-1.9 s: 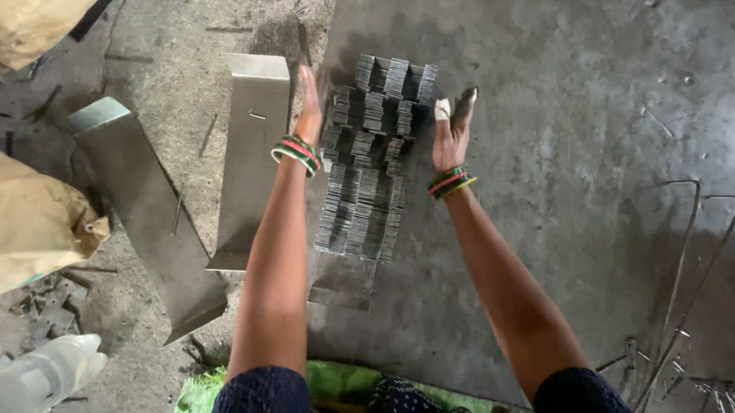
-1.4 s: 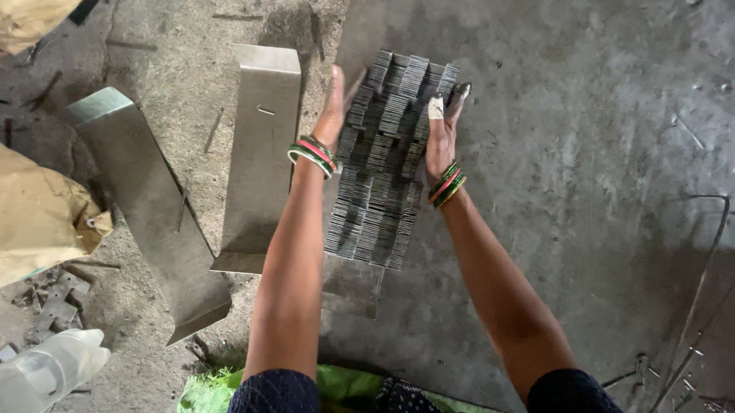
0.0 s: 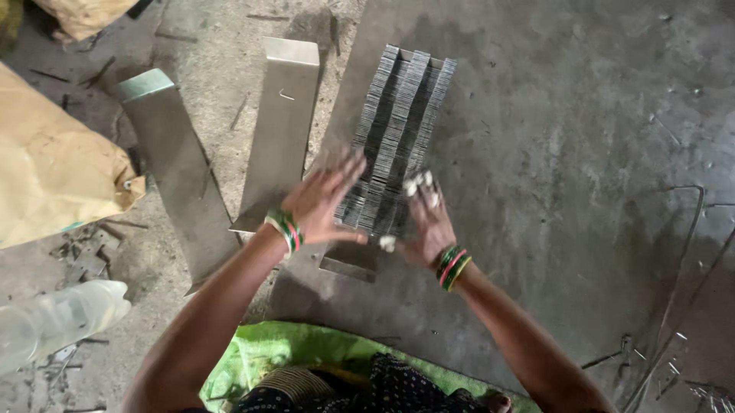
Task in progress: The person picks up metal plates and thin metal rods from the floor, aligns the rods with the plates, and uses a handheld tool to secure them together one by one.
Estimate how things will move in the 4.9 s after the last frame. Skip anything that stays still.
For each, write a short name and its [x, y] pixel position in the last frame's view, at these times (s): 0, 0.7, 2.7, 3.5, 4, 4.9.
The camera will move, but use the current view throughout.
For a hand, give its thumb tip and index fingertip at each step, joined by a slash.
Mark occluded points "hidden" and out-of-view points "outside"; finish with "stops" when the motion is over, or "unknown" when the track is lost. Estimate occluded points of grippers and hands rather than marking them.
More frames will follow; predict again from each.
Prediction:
long stack of E-shaped metal plates: [399, 140] [392, 177] stops
dark blue-grey rag: hidden hidden hidden outside outside [549, 286]
left hand: [365, 234]/[360, 154] [352, 238]/[354, 167] [515, 218]/[454, 171] [498, 233]/[485, 193] outside outside
right hand: [387, 235]/[410, 179] [395, 245]/[404, 204] outside outside outside [536, 272]/[563, 249]

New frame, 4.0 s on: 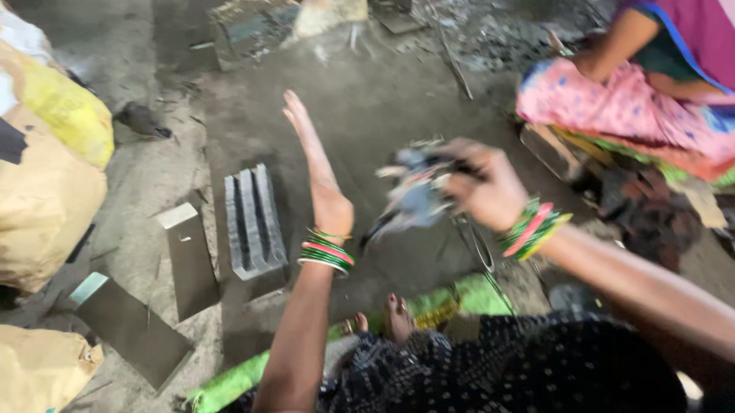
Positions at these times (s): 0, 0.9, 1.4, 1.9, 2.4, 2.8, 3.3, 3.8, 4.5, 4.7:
dark blue-grey rag: [413, 193] [362, 200] [353, 182] [348, 186] [346, 195] [369, 250] [347, 244] [323, 251] [344, 230] [352, 220]
left hand: [343, 165]/[296, 109] [236, 194]/[280, 127] [256, 204]/[288, 140] [248, 214]/[280, 155] [247, 203]/[282, 151] [238, 205]/[273, 151] [210, 220]/[241, 167] [199, 217]/[234, 160] [195, 212]/[228, 153] [208, 209]/[242, 152]
right hand: [445, 181]/[430, 158] [348, 198]/[350, 179] [345, 169]/[347, 146] [349, 182]/[356, 167] [346, 197]/[356, 182] [378, 210]/[370, 220] [346, 229]/[348, 220] [324, 264]/[316, 212] [336, 236]/[342, 199] [355, 205]/[359, 190]

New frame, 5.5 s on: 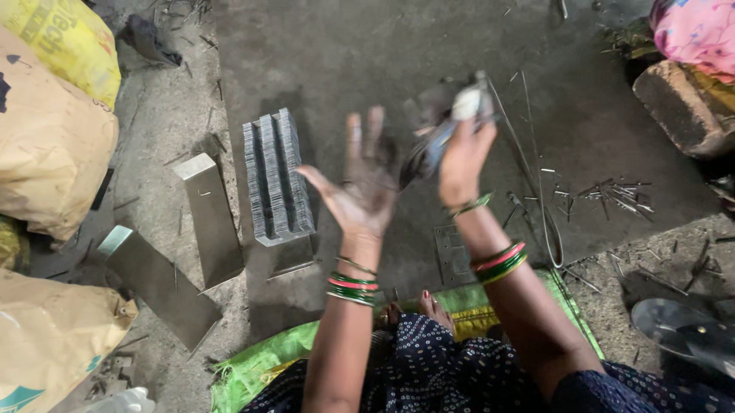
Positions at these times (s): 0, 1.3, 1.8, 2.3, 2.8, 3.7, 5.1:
dark blue-grey rag: [442, 135] [429, 144] [394, 145] [390, 146] [340, 172] [345, 214] [374, 140]
left hand: [296, 169]/[356, 115] [291, 165]/[374, 119] [338, 167]/[411, 154] [358, 160]/[393, 159] [313, 173]/[358, 144] [250, 184]/[287, 123] [350, 155]/[378, 137]
right hand: [463, 105]/[456, 105] [450, 120]/[456, 122] [384, 148]/[384, 142] [381, 146]/[382, 139] [337, 188]/[340, 159] [352, 228]/[353, 190] [377, 158]/[376, 137]

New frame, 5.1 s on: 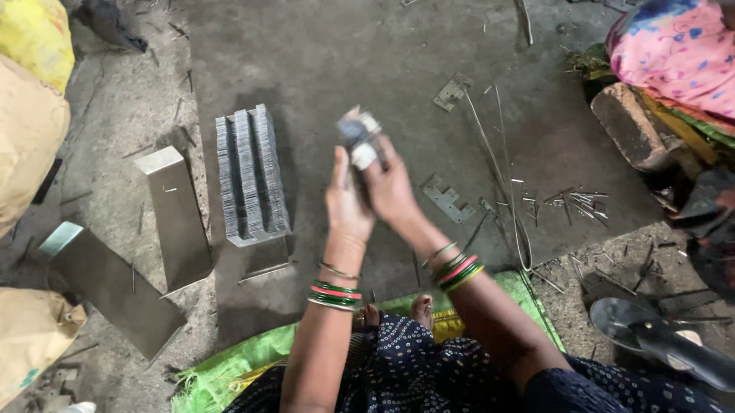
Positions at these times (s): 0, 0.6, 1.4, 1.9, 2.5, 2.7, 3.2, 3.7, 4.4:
small bunch of E-shaped metal plates: hidden hidden [356, 248] [362, 246] [362, 216] [368, 225] [388, 250] [383, 234] [371, 221]
E-shaped metal plate: [448, 198] [448, 198] [448, 198] [448, 198] [448, 198] [448, 198] [451, 193] [434, 193] hidden
E-shaped metal plate: [392, 188] [392, 188] [392, 188] [392, 188] [392, 188] [392, 188] [392, 188] [392, 188] [414, 206]
left hand: [334, 152]/[360, 136] [274, 168]/[348, 125] [367, 228]/[348, 211] [370, 245]/[366, 241] [357, 218]/[360, 217] [370, 223]/[372, 221] [397, 227]/[400, 226] [376, 219]/[376, 217] [362, 220]/[367, 217]
right hand: [361, 155]/[359, 135] [359, 140]/[358, 125] [478, 259]/[468, 245] [434, 253]/[449, 228] [446, 257]/[453, 213] [451, 247]/[458, 214] [444, 186]/[451, 162] [450, 204]/[457, 200] [434, 209]/[428, 194]

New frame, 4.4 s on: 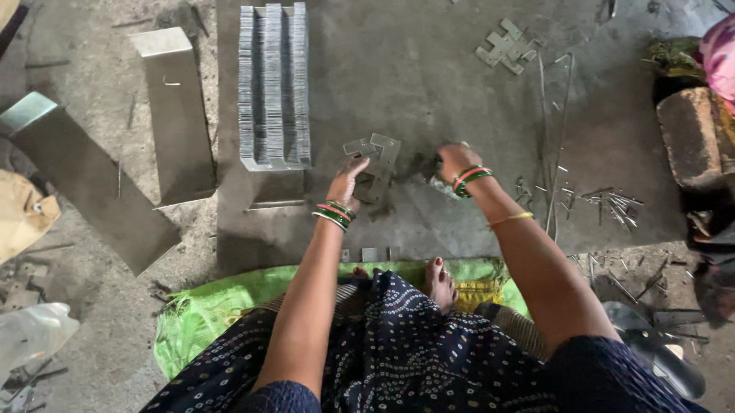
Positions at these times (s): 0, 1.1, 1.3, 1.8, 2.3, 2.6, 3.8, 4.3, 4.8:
small bunch of E-shaped metal plates: [372, 166] [351, 160] [353, 164] [365, 186] [402, 184] [389, 192] [393, 184] stops
left hand: [362, 162]/[366, 158] [325, 130]/[350, 133] [336, 132]/[352, 137] [350, 143]/[370, 159] [386, 186]/[389, 180] [392, 171]/[374, 154] [384, 156]/[380, 153] [388, 190]/[390, 172] [384, 179]/[395, 167]
right hand: [442, 170]/[441, 151] [367, 266]/[363, 239] [372, 257]/[372, 247] [409, 181]/[403, 171] [417, 188]/[416, 169] [411, 198]/[409, 182] [407, 188]/[411, 160] [408, 192]/[406, 161] [407, 194]/[405, 161]

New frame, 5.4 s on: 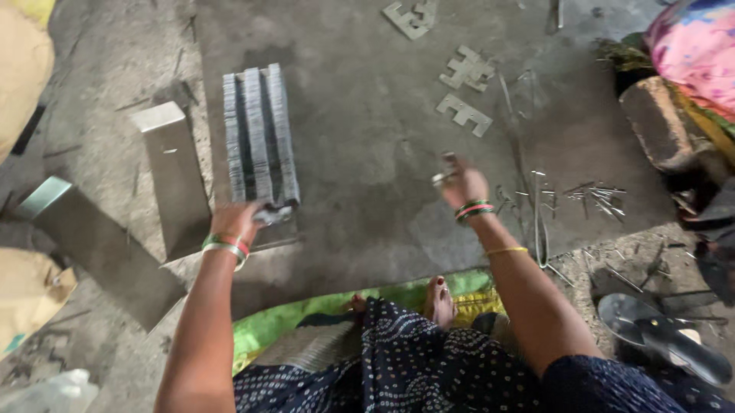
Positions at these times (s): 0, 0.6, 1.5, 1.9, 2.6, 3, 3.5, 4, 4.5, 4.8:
long U-shaped wire with hooked ends: [528, 170] [516, 146] [446, 59] [454, 107] [467, 57] [481, 110] [536, 117] [536, 191] [554, 175] [554, 175]
small bunch of E-shaped metal plates: [266, 216] [257, 215] [251, 211] [248, 215] [249, 211] [247, 208] [257, 225] stops
E-shaped metal plate: [466, 69] [466, 69] [466, 69] [420, 68] [418, 104] [418, 104] [434, 162] [429, 241] [429, 241] [417, 246]
E-shaped metal plate: [464, 115] [464, 115] [464, 115] [464, 115] [464, 115] [464, 115] [464, 115] [464, 115] [464, 115] [464, 235]
E-shaped metal plate: [409, 17] [409, 17] [409, 17] [423, 57] [426, 92] [426, 92] [448, 159] hidden hidden hidden
E-shaped metal plate: hidden hidden hidden [423, 16] [423, 16] [460, 75] [472, 84] [443, 175] [441, 191] [441, 191]
left hand: [261, 224]/[260, 210] [255, 230]/[243, 193] [270, 218]/[247, 196] [270, 218]/[246, 197] [262, 216]/[233, 194] [267, 210]/[237, 190] [390, 229]/[381, 204] [390, 229]/[371, 208] [415, 297]/[406, 258] [418, 301]/[409, 263]
right hand: [448, 181]/[448, 162] [516, 181]/[520, 185] [443, 98]/[465, 85] [485, 150]/[494, 150] [462, 78]/[479, 76] [521, 152]/[539, 146] [560, 157]/[570, 140] [626, 261]/[624, 234] [495, 254]/[493, 230] [440, 260]/[446, 235]

